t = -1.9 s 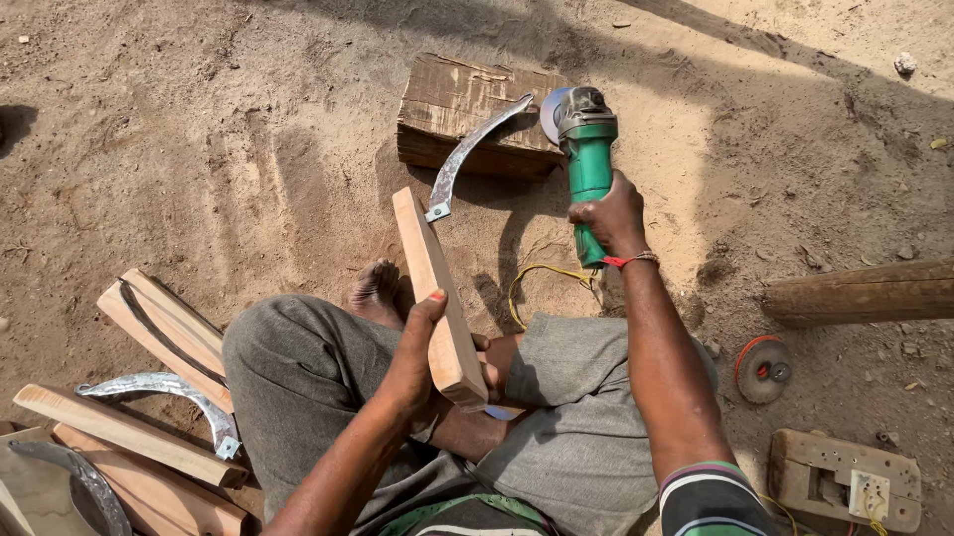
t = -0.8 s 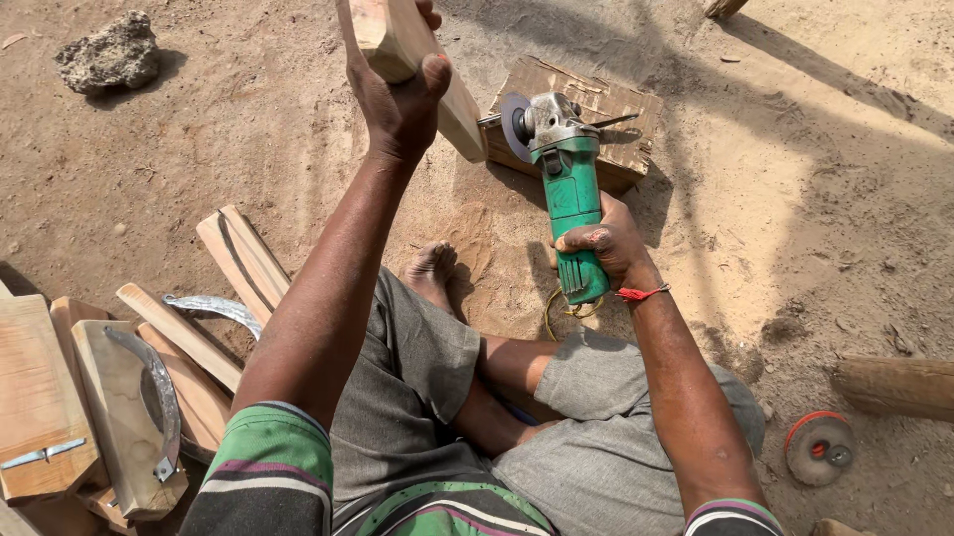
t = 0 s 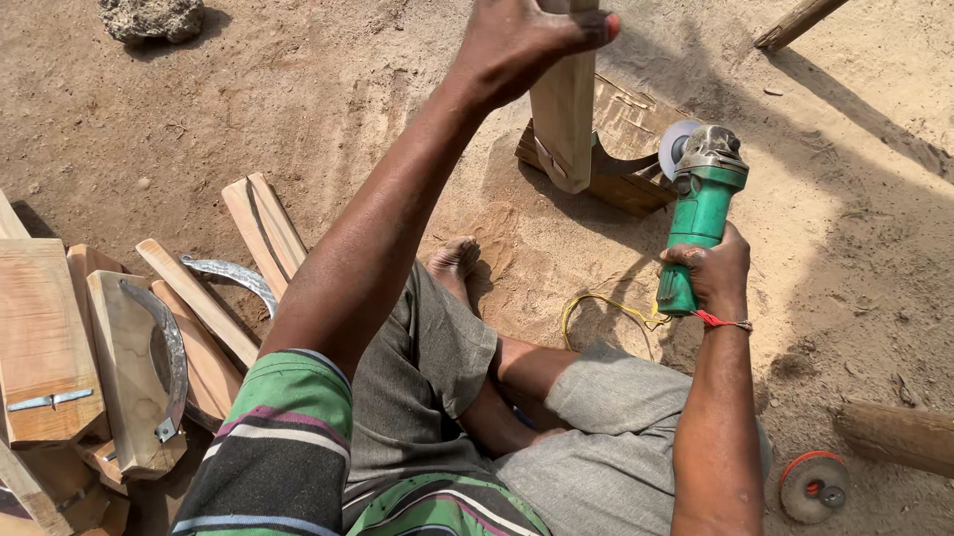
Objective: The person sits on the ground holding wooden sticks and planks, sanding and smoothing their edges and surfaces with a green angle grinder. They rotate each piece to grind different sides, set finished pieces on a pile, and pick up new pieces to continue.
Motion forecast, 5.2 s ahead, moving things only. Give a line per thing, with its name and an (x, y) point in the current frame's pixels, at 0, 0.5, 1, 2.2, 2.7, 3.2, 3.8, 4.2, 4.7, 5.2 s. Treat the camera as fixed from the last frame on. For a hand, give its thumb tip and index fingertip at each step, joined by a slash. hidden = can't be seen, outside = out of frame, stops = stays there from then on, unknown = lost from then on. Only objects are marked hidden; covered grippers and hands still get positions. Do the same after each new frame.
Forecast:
green angle grinder: (701, 211) (709, 210) (707, 218) (724, 217) (719, 244) (727, 227) (708, 208) (660, 188) (653, 181) (680, 173)
wooden plank with curved metal blade: (563, 82) (555, 172) (558, 187) (552, 194) stops
left hand: (626, 44)/outside (524, 133)/(503, 138) (530, 157)/(523, 169) unknown
right hand: (669, 253)/(690, 227) (678, 257)/(710, 240) (683, 261)/(723, 233) (705, 261)/(749, 233) (697, 260)/(737, 245) (696, 261)/(739, 231) (687, 255)/(724, 243) (644, 272)/(678, 210) (640, 260)/(673, 213) (680, 252)/(713, 198)

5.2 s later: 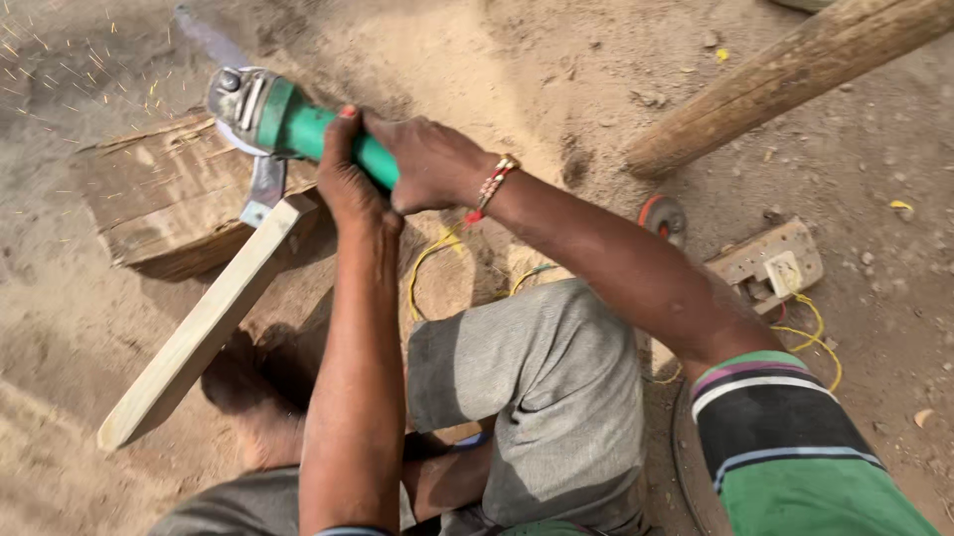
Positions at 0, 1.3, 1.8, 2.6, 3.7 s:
green angle grinder: (309, 131) (339, 126) (365, 138) (388, 125) (401, 128)
left hand: (349, 120)/(357, 118) (361, 116)/(377, 118) (390, 129)/(404, 138) (369, 96)/(383, 100) (373, 88)/(387, 102)
right hand: (397, 197)/(363, 122) (424, 184)/(397, 117) (437, 197)/(420, 134) (421, 179)/(409, 114) (417, 187)/(416, 118)

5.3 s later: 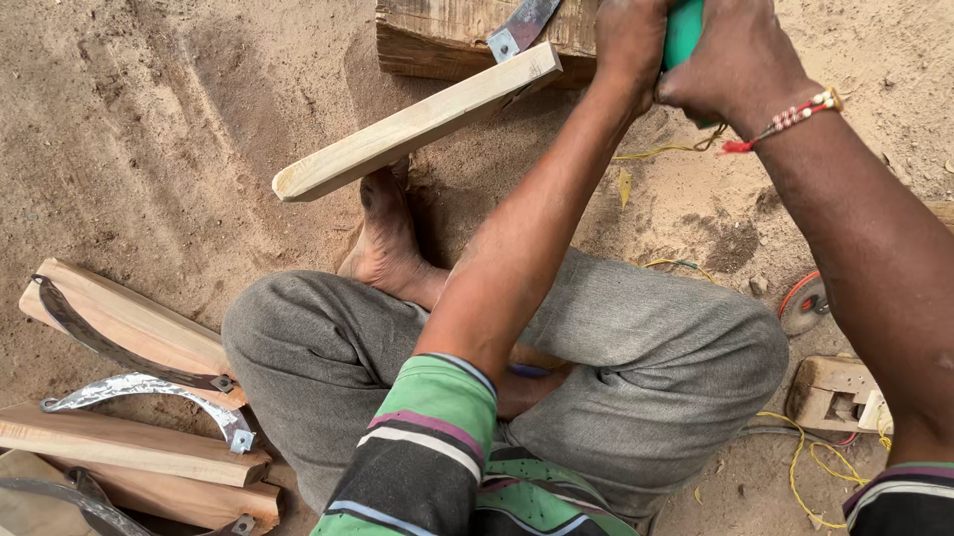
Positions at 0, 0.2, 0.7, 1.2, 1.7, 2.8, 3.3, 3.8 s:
green angle grinder: (683, 22) (639, 59) (639, 44) (686, 55) (762, 41) (660, 104) (575, 158) (666, 65)
wooden plank with curved metal blade: (420, 124) (420, 124) (420, 124) (420, 124) (392, 110) (278, 61) (262, 57) (249, 42)
left hand: outside/(677, 1) (691, 44)/(683, 50) (685, 51)/(682, 58) (721, 121)/(674, 52) (393, 43)/(362, 35) (296, 11)/outside (292, 12)/(265, 5) (289, 13)/(275, 3)
right hand: (670, 92)/(699, 38) (666, 145)/(696, 58) (656, 136)/(692, 55) (645, 142)/(678, 82) (695, 113)/(720, 65) (633, 173)/(661, 95) (574, 226)/(600, 147) (643, 148)/(683, 77)

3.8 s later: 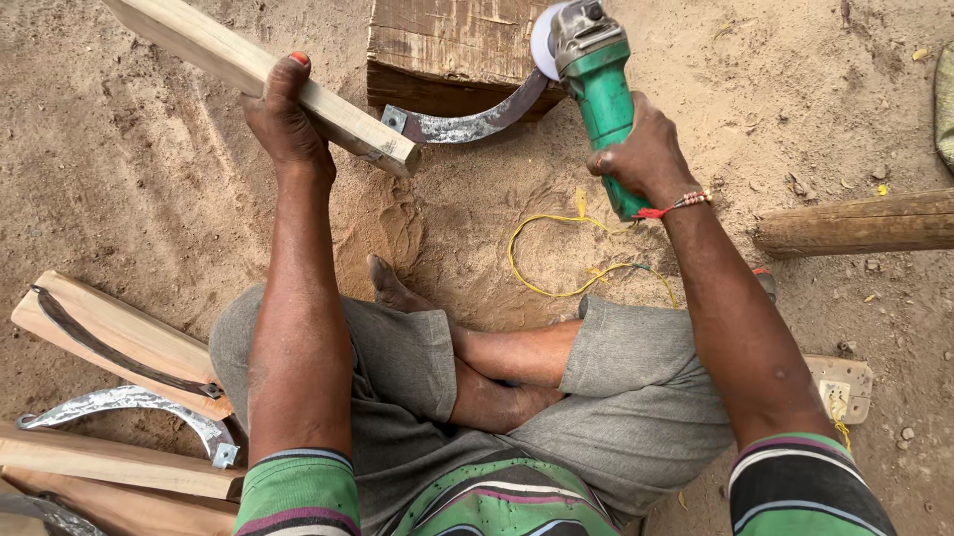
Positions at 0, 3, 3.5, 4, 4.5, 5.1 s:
green angle grinder: (602, 101) (574, 149) (577, 126) (536, 161) (562, 119) (536, 168)
wooden plank with curved metal blade: (261, 74) (295, 102) (251, 81) (244, 82) (242, 85) (252, 87)
left hand: (295, 54)/(280, 52) (292, 63)/(274, 52) (309, 77)/(231, 61) (283, 80)/(251, 70) (282, 83)/(246, 70) (323, 94)/(254, 69)
right hand: (591, 167)/(617, 112) (578, 194)/(603, 147) (550, 191)/(580, 152) (528, 218)/(556, 183) (558, 175)/(587, 138) (527, 213)/(552, 170)

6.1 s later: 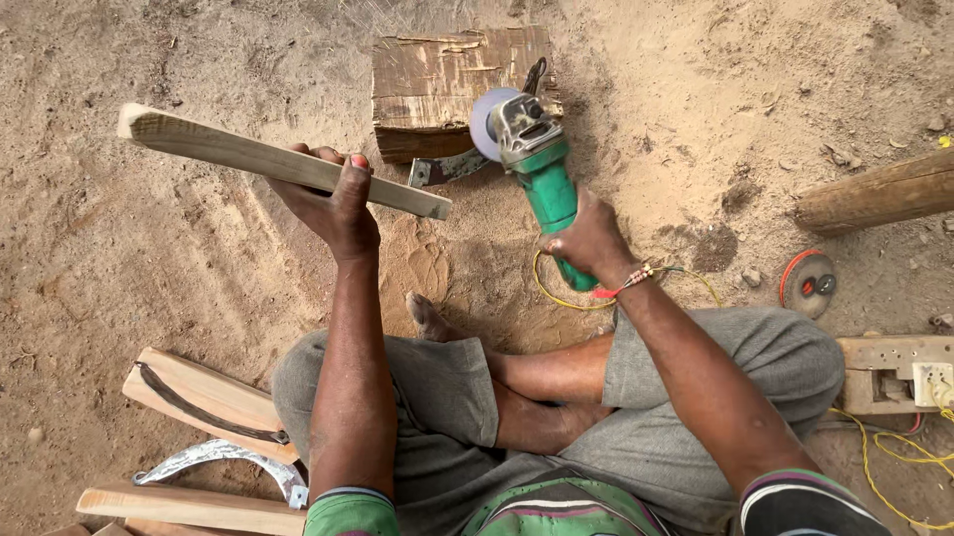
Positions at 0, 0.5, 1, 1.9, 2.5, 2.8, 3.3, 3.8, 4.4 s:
green angle grinder: (546, 186) (582, 133) (570, 169) (584, 212) (582, 182) (578, 195) (584, 181) (597, 158) (622, 118)
wooden plank with curved metal blade: (288, 164) (291, 160) (276, 152) (520, 322) (516, 320) (509, 322) (506, 322) (518, 326) (312, 154)
left hand: (357, 159)/(289, 146) (357, 157)/(286, 141) (349, 149)/(283, 135) (528, 311)/(533, 302) (525, 305)/(529, 300) (519, 308)/(520, 300) (511, 302)/(514, 297) (522, 306)/(524, 301) (422, 186)/(353, 150)
right hand: (543, 237)/(563, 197) (569, 193)/(595, 149) (566, 224)/(585, 180) (606, 261)/(601, 229) (599, 226)/(604, 173) (592, 235)/(593, 181) (593, 240)/(606, 197) (592, 222)/(616, 180) (613, 170)/(619, 146)

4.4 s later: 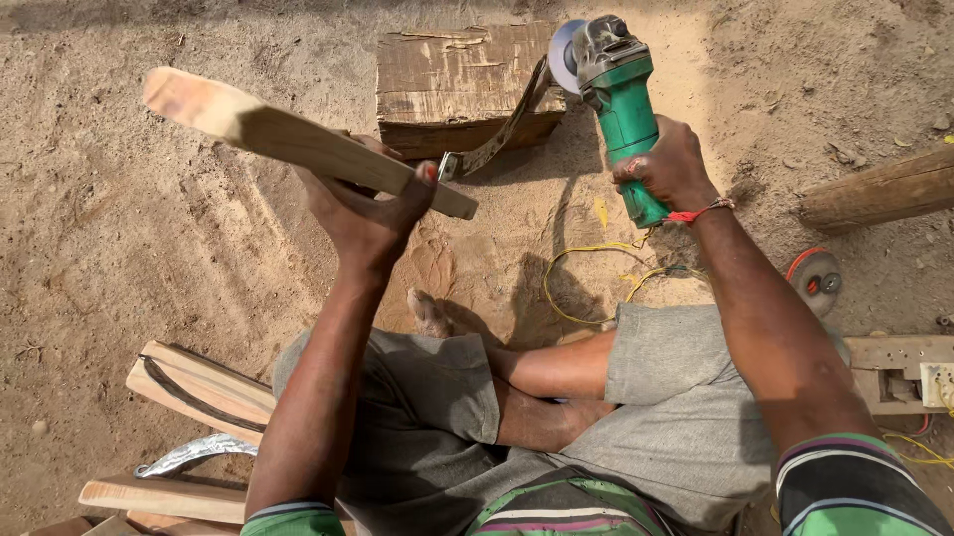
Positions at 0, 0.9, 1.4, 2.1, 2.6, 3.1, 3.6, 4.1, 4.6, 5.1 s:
green angle grinder: (625, 115) (587, 109) (559, 159) (557, 193) (587, 126) (589, 156) (643, 135) (592, 191) (607, 155) (621, 136)
wooden plank with curved metal blade: (316, 146) (299, 161) (305, 164) (323, 165) (308, 166) (298, 159) (475, 290) (497, 304) (502, 305) (506, 309)
left hand: (425, 179)/(357, 143) (323, 145)/(329, 145) (333, 144)/(319, 149) (397, 163)/(326, 148) (402, 164)/(333, 146) (385, 158)/(324, 142) (477, 246)/(463, 226) (505, 290)/(504, 279) (515, 292)/(510, 281) (517, 291)/(513, 285)
right hand: (616, 167)/(622, 142) (595, 170)/(617, 128) (578, 206)/(596, 160) (551, 247)/(561, 218) (574, 186)/(599, 152) (582, 207)/(605, 166) (641, 193)/(639, 166) (602, 239)/(607, 200) (603, 217)/(618, 176) (605, 201)/(626, 168)

